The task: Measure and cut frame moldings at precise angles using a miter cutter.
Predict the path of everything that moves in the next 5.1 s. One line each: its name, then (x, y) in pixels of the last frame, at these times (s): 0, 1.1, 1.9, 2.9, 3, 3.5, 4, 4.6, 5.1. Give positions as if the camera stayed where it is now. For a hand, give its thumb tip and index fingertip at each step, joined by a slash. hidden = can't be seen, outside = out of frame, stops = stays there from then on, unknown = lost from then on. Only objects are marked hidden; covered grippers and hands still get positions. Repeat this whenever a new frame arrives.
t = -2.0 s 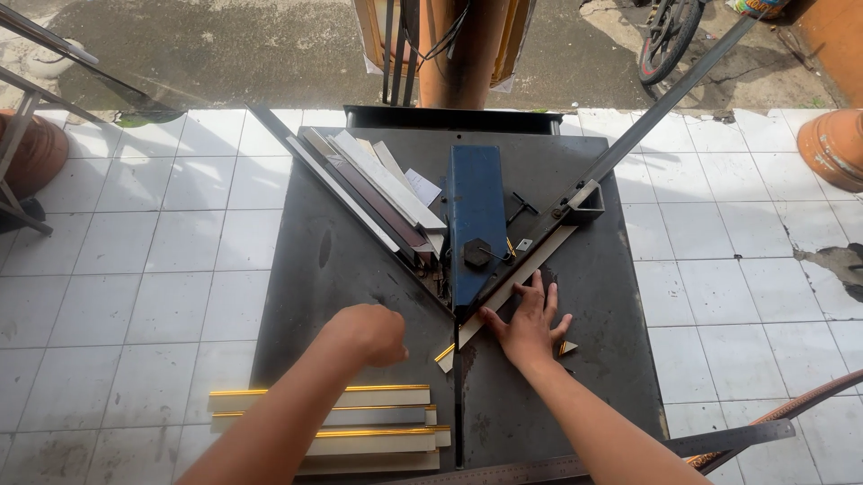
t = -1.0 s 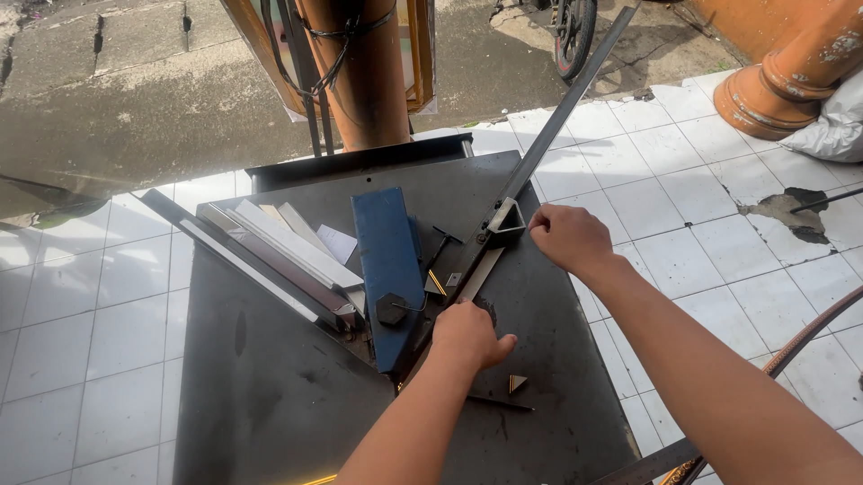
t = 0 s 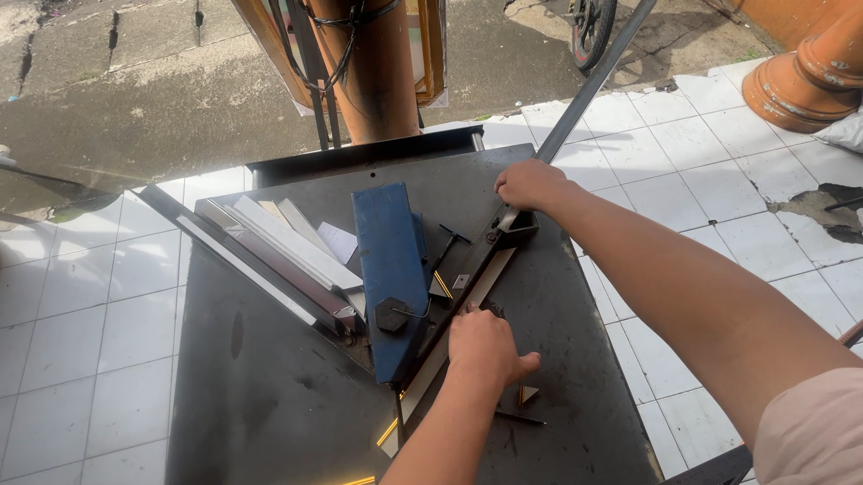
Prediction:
triangular molding offcut: (527, 393) (527, 393) (527, 393) (527, 393) (527, 393) (527, 393) (527, 393) (527, 393) (627, 331)
left hand: (535, 358)/(490, 330) (534, 365)/(487, 332) (531, 370)/(485, 335) (531, 369)/(479, 328) (528, 371)/(480, 334) (528, 370)/(481, 336) (527, 369)/(481, 335) (504, 360)/(478, 327) (540, 340)/(533, 346)
right hand: (504, 187)/(500, 193) (488, 229)/(498, 234) (474, 237)/(494, 233) (503, 203)/(512, 210) (495, 209)/(507, 208) (483, 211)/(503, 207) (494, 213)/(492, 206) (532, 304)/(528, 300) (652, 340)/(639, 334)

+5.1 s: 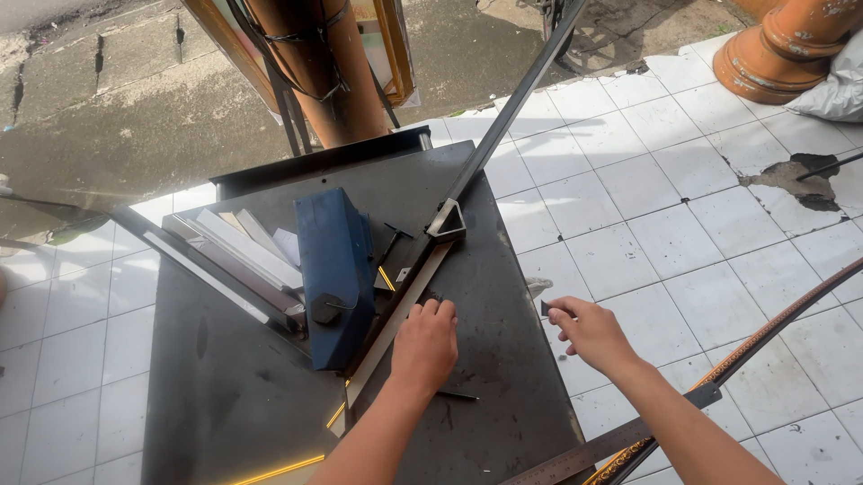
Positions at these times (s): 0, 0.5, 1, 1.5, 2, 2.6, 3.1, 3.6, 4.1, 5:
gold-edged cream molding strip: (396, 319) (396, 319) (396, 319) (427, 329) (470, 394) (483, 430) (483, 430) (483, 430) (483, 430) (447, 437)
triangular molding offcut: (546, 309) (553, 265) hidden hidden hidden hidden hidden hidden hidden hidden
triangular molding offcut: (384, 279) (384, 279) (384, 279) (384, 279) (384, 279) (384, 279) (384, 264) (566, 279) hidden hidden
left hand: (451, 322)/(448, 328) (559, 341)/(538, 356) (502, 399)/(460, 424) (291, 480)/outside (292, 467)/(286, 445) (365, 413)/(342, 365) (403, 394)/(391, 365) (557, 334)/(544, 298) (550, 335)/(541, 294) outside/(257, 471)
right hand: (552, 314)/(548, 310) (559, 266)/(555, 258) (465, 313)/(458, 315) (424, 342)/(416, 325) (433, 436)/(430, 415) (381, 307)/(375, 315) (365, 274)/(385, 272) (566, 275)/(563, 267) (527, 285)/(522, 270) (415, 474)/(393, 449)

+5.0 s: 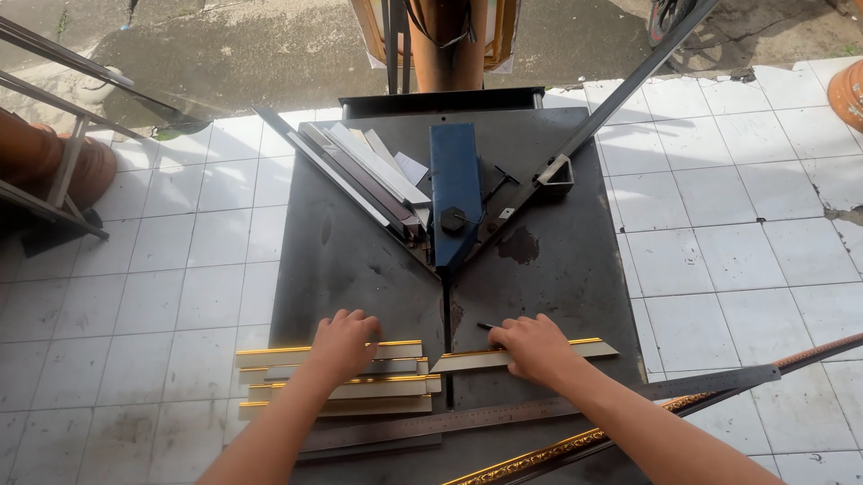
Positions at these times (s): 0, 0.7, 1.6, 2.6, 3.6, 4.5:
gold-edged cream molding strip: (523, 356) (451, 411) (445, 397) stops
gold-edged cream molding strip: (348, 387) (333, 394) (364, 284) (382, 247) stops
left hand: (375, 346)/(378, 335) (391, 441)/(384, 410) (373, 294)/(377, 275) (408, 327)/(399, 264) (406, 320)/(402, 265) (396, 306)/(404, 260)
right hand: (514, 364)/(496, 343) (441, 409)/(436, 389) (496, 332)/(501, 315) (490, 313)/(521, 279) (493, 312)/(522, 278) (490, 306)/(520, 272)

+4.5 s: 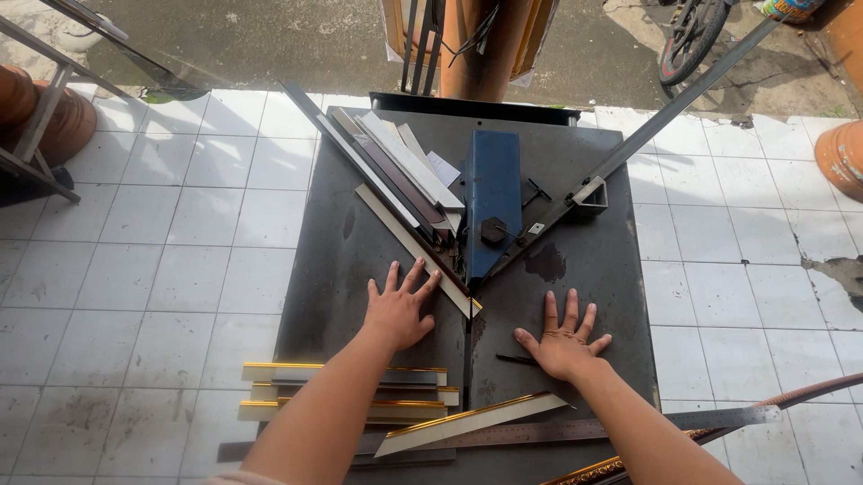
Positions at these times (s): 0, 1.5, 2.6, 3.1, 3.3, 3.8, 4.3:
gold-edged cream molding strip: (418, 251) (485, 307) (521, 272) (520, 267) (520, 247) (525, 253) (526, 261)
small gold-edged molding offcut: hidden hidden hidden hidden (467, 283) (467, 283) (460, 351)
left hand: (427, 321)/(438, 273) (394, 313)/(389, 284) (403, 317)/(382, 272) (405, 311)/(384, 267) (407, 288)/(386, 246) (406, 299)/(385, 256) (468, 353)/(449, 320)
right hand: (519, 328)/(551, 296) (557, 291)/(572, 282) (522, 277)/(551, 248) (511, 282)/(539, 247) (511, 260)/(539, 228) (509, 270)/(538, 237) (537, 309)/(554, 301)

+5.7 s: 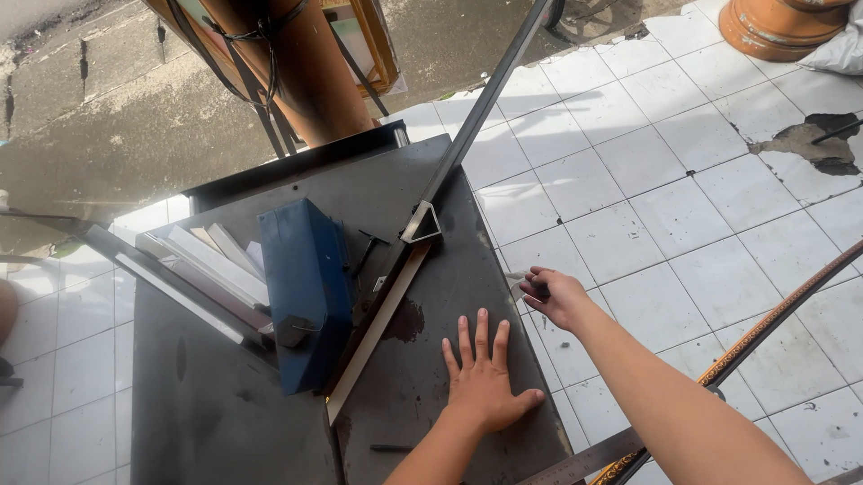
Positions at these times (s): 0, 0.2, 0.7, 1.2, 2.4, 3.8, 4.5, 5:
gold-edged cream molding strip: (378, 330) (378, 330) (378, 330) (376, 342) outside outside stops
gold-edged cream molding strip: outside outside outside outside outside outside outside (238, 452)
small gold-edged molding offcut: (537, 287) (511, 266) hidden hidden hidden hidden hidden hidden
left hand: (541, 393)/(503, 322) (540, 384)/(504, 317) (526, 396)/(495, 325) outside outside outside outside outside
right hand: (540, 281)/(532, 270) (497, 270)/(487, 270) (534, 237)/(529, 232) (383, 361)/(365, 325) outside outside outside (306, 476)/(325, 471)

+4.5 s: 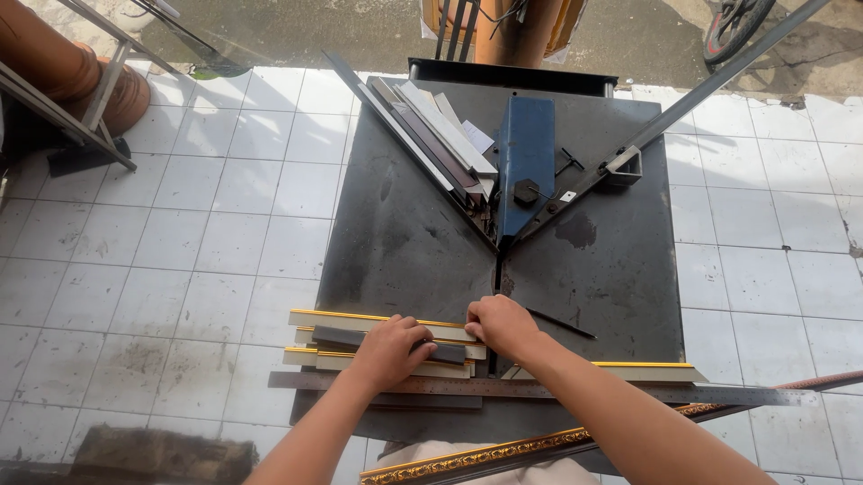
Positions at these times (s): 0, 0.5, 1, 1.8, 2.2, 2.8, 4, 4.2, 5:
gold-edged cream molding strip: (383, 325) (428, 265) (444, 211) (453, 212) (455, 212) (457, 191) (443, 292) (454, 300) (527, 252)
dark gray molding strip: (388, 345) (391, 338) (407, 312) stops
left hand: (433, 346)/(432, 341) (446, 329)/(447, 303) (468, 278)/(464, 233) (471, 282)/(476, 230) (470, 273)/(478, 231) (468, 245)/(480, 207) (483, 290)/(480, 269) (478, 286)/(470, 265) (447, 280)/(438, 231)
right hand: (468, 329)/(474, 325) (507, 294)/(513, 300) (550, 266)/(584, 246) (550, 270)/(584, 246) (550, 270)/(584, 245) (552, 246)/(584, 221) (541, 297)/(547, 282) (529, 285)/(532, 262) (534, 252)/(550, 232)

